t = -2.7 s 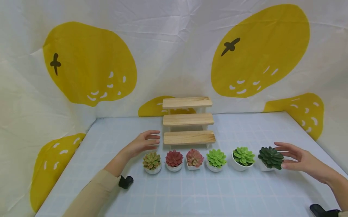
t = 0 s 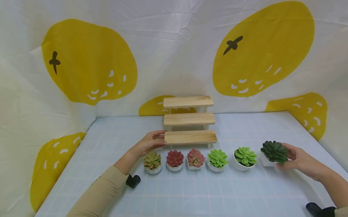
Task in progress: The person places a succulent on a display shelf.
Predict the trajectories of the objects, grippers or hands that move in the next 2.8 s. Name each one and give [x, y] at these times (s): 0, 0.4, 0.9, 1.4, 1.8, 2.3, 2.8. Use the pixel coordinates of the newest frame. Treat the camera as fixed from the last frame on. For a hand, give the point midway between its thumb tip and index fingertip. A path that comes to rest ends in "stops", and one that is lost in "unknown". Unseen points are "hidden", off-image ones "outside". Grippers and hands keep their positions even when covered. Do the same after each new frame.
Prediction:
dark green succulent in square white pot: [273, 154] [275, 140] [265, 122] [252, 108] [243, 98] [227, 92] [208, 93]
right hand: [279, 156] [278, 144] [270, 128] [256, 112] [246, 101] [229, 96] [210, 95]

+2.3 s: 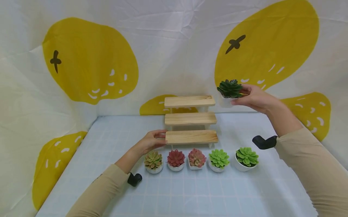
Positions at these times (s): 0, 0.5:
dark green succulent in square white pot: [229, 92] [209, 92]
right hand: [231, 95] [212, 94]

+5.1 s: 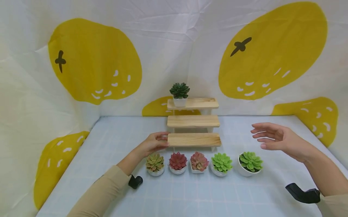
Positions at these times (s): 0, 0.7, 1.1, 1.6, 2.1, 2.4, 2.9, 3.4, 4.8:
light green succulent in tall round white pot: [250, 164] [250, 164] [250, 164] [249, 164] [249, 164] [248, 162] [248, 142] [241, 114] [213, 97]
right hand: [258, 136] [258, 158] [255, 162] [251, 164] [250, 165] [250, 163] [252, 142] [243, 114] [215, 95]

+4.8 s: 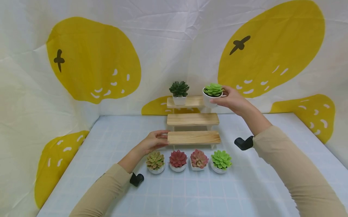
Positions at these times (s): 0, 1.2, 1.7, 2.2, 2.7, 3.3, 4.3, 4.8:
light green succulent in tall round white pot: [213, 95] [204, 93] stops
right hand: [214, 93] [205, 91] [205, 91] [208, 89] [214, 93] [223, 105] [228, 154] [225, 163]

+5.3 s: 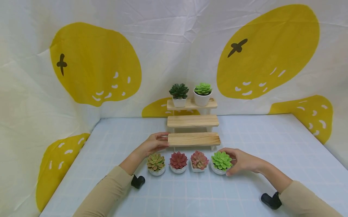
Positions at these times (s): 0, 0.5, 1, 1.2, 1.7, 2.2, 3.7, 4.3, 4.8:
bright green succulent in shallow round white pot: [221, 163] [221, 163] [220, 160] [221, 159] [221, 152] [217, 144] [191, 119] [186, 115] [184, 114]
right hand: [222, 166] [221, 166] [220, 163] [220, 161] [221, 154] [216, 147] [190, 121] [185, 117] [185, 116]

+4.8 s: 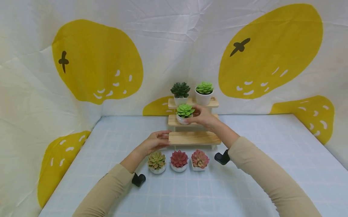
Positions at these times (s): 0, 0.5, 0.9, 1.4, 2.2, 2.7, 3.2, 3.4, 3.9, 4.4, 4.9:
right hand: [186, 115] [191, 114] [197, 114] [207, 119] [217, 128] [216, 138] [210, 153] [206, 158] [200, 163] stops

